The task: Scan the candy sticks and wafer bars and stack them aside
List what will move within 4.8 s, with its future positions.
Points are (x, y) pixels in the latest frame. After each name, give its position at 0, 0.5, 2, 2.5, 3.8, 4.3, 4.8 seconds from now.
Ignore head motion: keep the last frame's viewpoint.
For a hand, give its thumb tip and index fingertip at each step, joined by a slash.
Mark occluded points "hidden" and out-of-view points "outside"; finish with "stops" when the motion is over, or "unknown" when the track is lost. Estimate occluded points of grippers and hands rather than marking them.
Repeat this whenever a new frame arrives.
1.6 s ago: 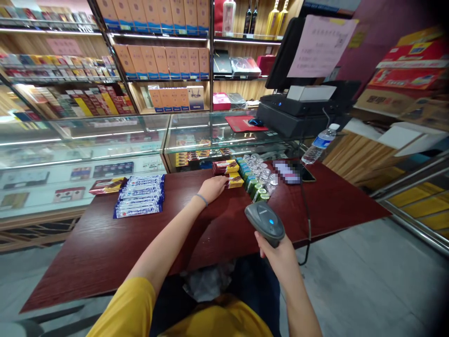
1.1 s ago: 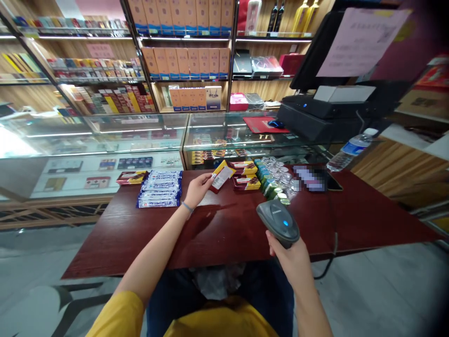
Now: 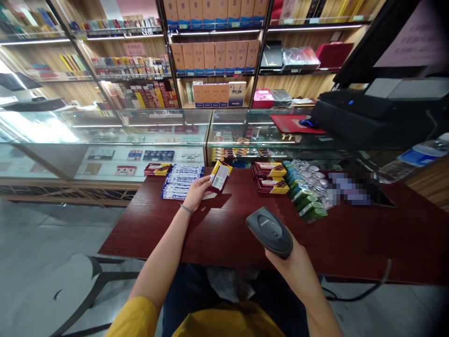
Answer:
gray handheld barcode scanner: (270, 232) (280, 229) (351, 193) (336, 168) (290, 172) (261, 186) hidden
maroon and yellow wafer bar: (220, 176) (192, 167) (161, 167) stops
maroon and yellow wafer bar: (269, 168) (269, 168) (269, 168) (269, 168) (225, 168) (218, 167) (218, 167)
left hand: (214, 181)/(216, 176) (188, 173)/(185, 171) (161, 169)/(163, 163) (251, 183)/(256, 176) (216, 165)/(214, 164) (208, 165)/(207, 164) (208, 166)/(206, 165)
right hand: (265, 247)/(265, 234) (273, 240)/(275, 231) (335, 205)/(349, 217) (323, 183)/(327, 181) (276, 183)/(281, 191) (256, 198)/(256, 192) unknown

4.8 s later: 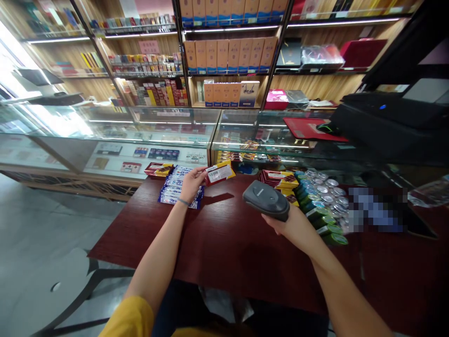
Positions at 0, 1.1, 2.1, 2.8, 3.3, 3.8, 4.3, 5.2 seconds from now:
gray handheld barcode scanner: hidden (272, 197) (277, 194) (338, 179) (374, 182) (378, 183) (367, 183) (265, 202)
maroon and yellow wafer bar: (220, 173) (157, 165) stops
maroon and yellow wafer bar: (279, 176) (279, 176) (279, 176) (279, 176) (279, 176) (282, 178) (251, 164) (217, 172)
left hand: (209, 171)/(207, 169) (147, 167)/(151, 164) (155, 172)/(158, 167) (247, 175)/(253, 168) (279, 187)/(287, 180) (276, 183)/(283, 181) (249, 172)/(244, 166) (213, 179)/(215, 169)

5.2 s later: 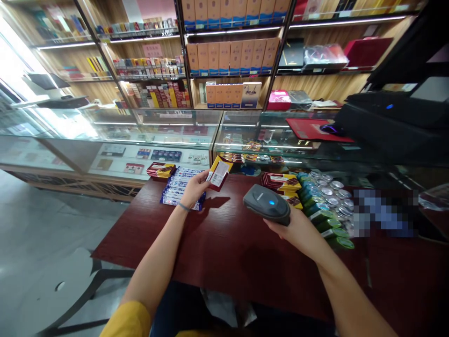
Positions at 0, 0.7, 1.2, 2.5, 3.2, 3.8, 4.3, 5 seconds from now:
gray handheld barcode scanner: (267, 204) (272, 199) (276, 198) (288, 193) (361, 186) (363, 185) (359, 184) (285, 194)
maroon and yellow wafer bar: (219, 173) (201, 169) (159, 163) (162, 166) stops
maroon and yellow wafer bar: (290, 199) (290, 199) (290, 199) (290, 199) (290, 199) (290, 201) (281, 189) (236, 175)
left hand: (215, 181)/(217, 171) (200, 174)/(196, 171) (149, 165)/(150, 162) (159, 172)/(163, 169) (267, 197)/(273, 191) (278, 206)/(285, 202) (262, 192)/(265, 187) (229, 178)/(230, 177)
right hand: (265, 219)/(262, 205) (267, 212)/(268, 210) (268, 211)/(276, 214) (278, 205)/(290, 220) (339, 199)/(346, 209) (341, 198)/(348, 211) (334, 197)/(337, 201) (278, 208)/(279, 208)

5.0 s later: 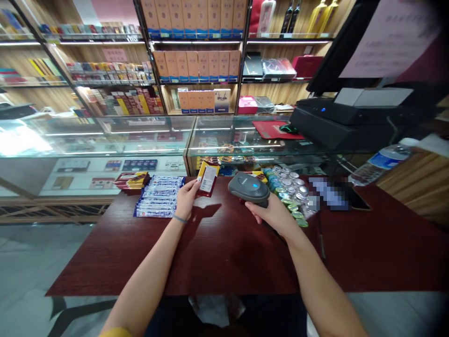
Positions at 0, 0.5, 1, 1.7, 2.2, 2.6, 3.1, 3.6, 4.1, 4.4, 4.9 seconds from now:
gray handheld barcode scanner: (249, 189) (240, 196) (243, 194) (248, 192) (249, 192) (248, 189) (263, 184) (274, 180) (275, 179) (276, 179) (281, 176)
maroon and yellow wafer bar: (207, 178) (205, 178) (189, 168) (117, 198) (126, 199) stops
maroon and yellow wafer bar: (251, 176) (251, 176) (251, 176) hidden hidden hidden hidden hidden hidden (247, 182) (240, 172)
left hand: (202, 181)/(204, 180) (198, 180)/(200, 179) (183, 177)/(185, 174) (109, 204)/(115, 198) (117, 205)/(125, 200) (119, 195)/(125, 189) (201, 179)/(206, 173) (245, 187)/(249, 179) (242, 184)/(247, 178) (243, 185)/(244, 182) (229, 177)/(231, 174)
right hand: (244, 203)/(246, 202) (237, 210)/(240, 206) (238, 208)/(243, 208) (240, 205)/(253, 217) (240, 205)/(253, 216) (242, 204)/(245, 204) (256, 198)/(258, 198) (267, 195)/(271, 197) (268, 193)/(273, 198) (268, 192)/(274, 199) (269, 190)/(275, 199)

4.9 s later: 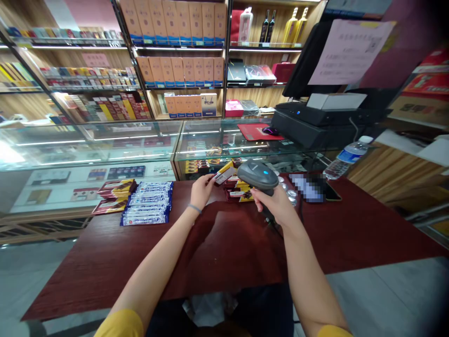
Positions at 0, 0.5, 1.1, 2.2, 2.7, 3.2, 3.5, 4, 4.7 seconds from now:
gray handheld barcode scanner: (258, 175) (232, 208) (220, 225) (231, 227) (235, 228) (256, 231) (268, 232) (270, 231) (273, 229)
maroon and yellow wafer bar: (224, 173) (191, 180) (181, 187) (108, 204) (107, 205) stops
left hand: (215, 179)/(217, 176) (187, 188)/(190, 184) (179, 197)/(182, 191) (95, 211)/(101, 205) (100, 207)/(106, 200) (204, 193)/(207, 187) (233, 202)/(235, 192) (233, 203)/(237, 197) (225, 196)/(227, 193)
right hand: (248, 189)/(255, 196) (227, 226)/(227, 212) (219, 245)/(218, 221) (226, 242)/(226, 225) (230, 244)/(230, 226) (251, 246)/(251, 232) (264, 248)/(264, 240) unknown

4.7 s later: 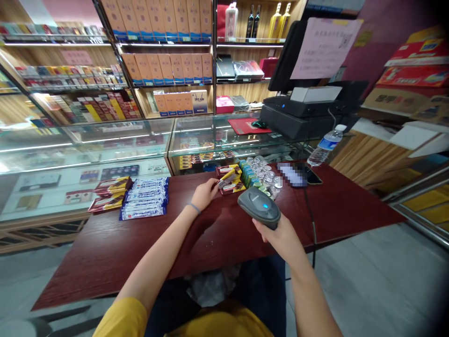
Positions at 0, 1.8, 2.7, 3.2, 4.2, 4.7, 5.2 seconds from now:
gray handheld barcode scanner: (260, 208) (241, 213) (240, 212) (250, 207) (270, 207) (262, 210) (240, 206)
maroon and yellow wafer bar: (227, 180) (105, 193) (106, 202) stops
maroon and yellow wafer bar: (233, 188) (233, 188) (233, 188) (233, 188) (234, 187) (227, 189) (173, 180)
left hand: (218, 186)/(220, 183) (98, 199)/(100, 193) (95, 211)/(106, 202) (155, 180)/(158, 175) (231, 196)/(231, 185) (219, 191)/(222, 190) (177, 188)/(176, 185)
right hand: (253, 219)/(254, 213) (235, 225)/(239, 222) (234, 223)/(241, 223) (242, 219)/(251, 225) (261, 219)/(268, 223) (253, 221)/(261, 225) (231, 218)/(237, 221)

